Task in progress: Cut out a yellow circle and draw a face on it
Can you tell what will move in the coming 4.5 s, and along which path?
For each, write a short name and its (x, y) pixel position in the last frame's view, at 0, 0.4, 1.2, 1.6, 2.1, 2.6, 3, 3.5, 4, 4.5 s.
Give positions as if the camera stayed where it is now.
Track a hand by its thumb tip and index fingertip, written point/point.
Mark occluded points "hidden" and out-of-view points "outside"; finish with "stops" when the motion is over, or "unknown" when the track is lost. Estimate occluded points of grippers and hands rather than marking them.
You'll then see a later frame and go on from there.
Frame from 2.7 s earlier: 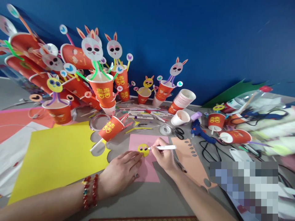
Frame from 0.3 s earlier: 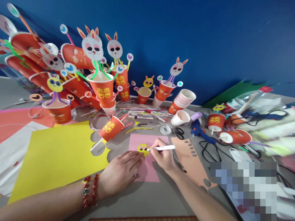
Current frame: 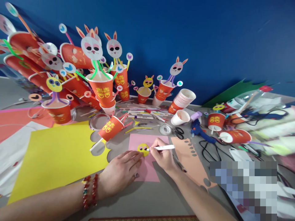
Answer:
right hand: (152, 146)/(155, 152) (152, 146)/(155, 152) (152, 146)/(155, 151) (153, 146)/(156, 151) (153, 145)/(156, 151) (153, 145)/(156, 151) (152, 145)/(155, 151) (153, 145)/(155, 151) (153, 143)/(154, 147) (152, 143)/(153, 145)

